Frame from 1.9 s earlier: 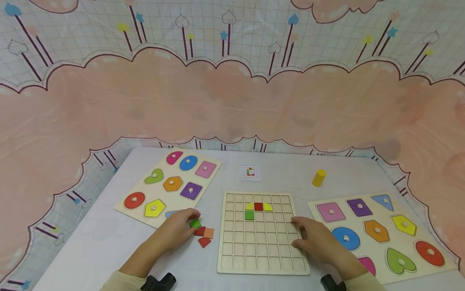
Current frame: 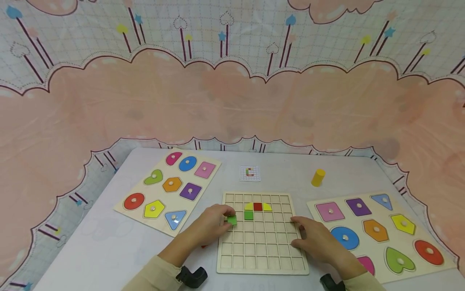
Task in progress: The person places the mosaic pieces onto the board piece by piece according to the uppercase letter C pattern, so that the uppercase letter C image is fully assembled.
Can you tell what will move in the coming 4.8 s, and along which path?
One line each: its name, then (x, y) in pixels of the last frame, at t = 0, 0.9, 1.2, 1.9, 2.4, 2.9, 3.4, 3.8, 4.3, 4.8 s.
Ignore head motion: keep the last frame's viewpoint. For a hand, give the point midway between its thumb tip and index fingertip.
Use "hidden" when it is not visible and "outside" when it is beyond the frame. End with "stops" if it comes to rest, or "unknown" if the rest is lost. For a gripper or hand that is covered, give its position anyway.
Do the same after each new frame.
green square tile: (232, 220) (246, 225) stops
left hand: (229, 220) (244, 223) (244, 224) (245, 223) (246, 223) (247, 223) (238, 217) (222, 218) (205, 223) (198, 231)

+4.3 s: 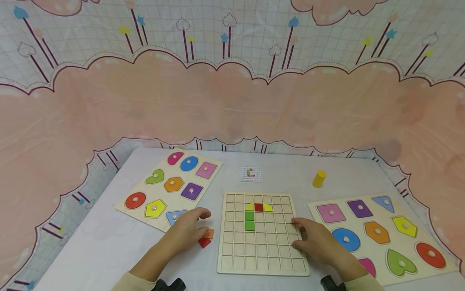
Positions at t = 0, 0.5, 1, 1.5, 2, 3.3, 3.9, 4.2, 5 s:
red quarter-circle tile: (200, 231) (200, 231) (201, 230) (201, 227) (201, 227) (203, 222) (212, 219) (220, 221) (239, 231)
left hand: (206, 223) (199, 231) (201, 230) (200, 227) (198, 226) (203, 223) (212, 219) (219, 221) (238, 231)

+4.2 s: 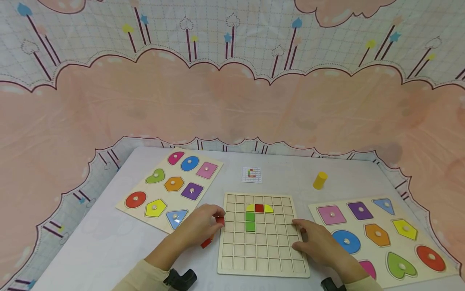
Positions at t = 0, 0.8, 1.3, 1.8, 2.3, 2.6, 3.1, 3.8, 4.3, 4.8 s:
red quarter-circle tile: (220, 221) (239, 231) (245, 236) (248, 237) stops
left hand: (220, 221) (239, 231) (245, 234) (246, 235) (247, 235) (249, 235) (248, 235) (236, 228) (216, 224) (206, 229)

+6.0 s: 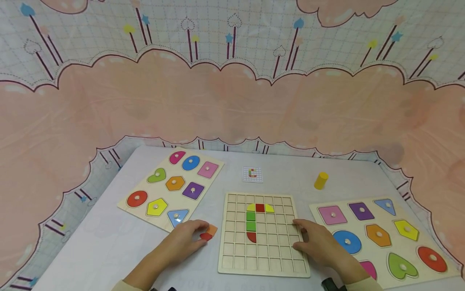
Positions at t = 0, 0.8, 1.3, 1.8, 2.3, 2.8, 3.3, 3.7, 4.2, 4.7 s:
orange square tile: (211, 230) (213, 228) (213, 226) (212, 224) (213, 224) (213, 223) (216, 222) (222, 225) (235, 230) (242, 232)
left hand: (205, 235) (211, 225) (212, 223) (210, 221) (209, 223) (209, 224) (212, 221) (220, 223) (232, 229) (239, 231)

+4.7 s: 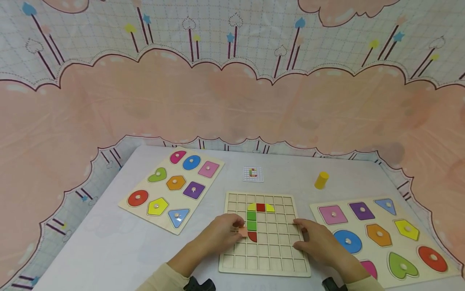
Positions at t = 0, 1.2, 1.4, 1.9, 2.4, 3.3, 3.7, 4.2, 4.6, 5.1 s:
orange square tile: (243, 232) (258, 236) (260, 237) stops
left hand: (240, 230) (254, 235) (255, 235) (256, 236) (258, 237) (257, 235) (251, 233) (236, 229) (224, 226) (210, 228)

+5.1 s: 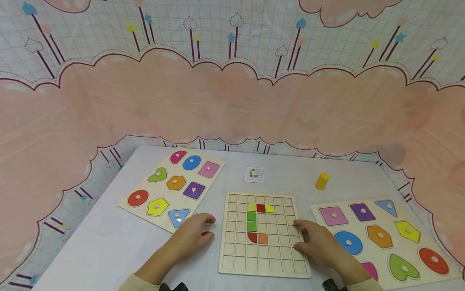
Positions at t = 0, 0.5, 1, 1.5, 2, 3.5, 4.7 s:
red quarter-circle tile: (207, 234) (207, 234) (208, 232) (207, 230) (209, 229) (219, 226) (258, 234)
left hand: (210, 228) (206, 232) (206, 232) (207, 230) (209, 229) (216, 226) (257, 233)

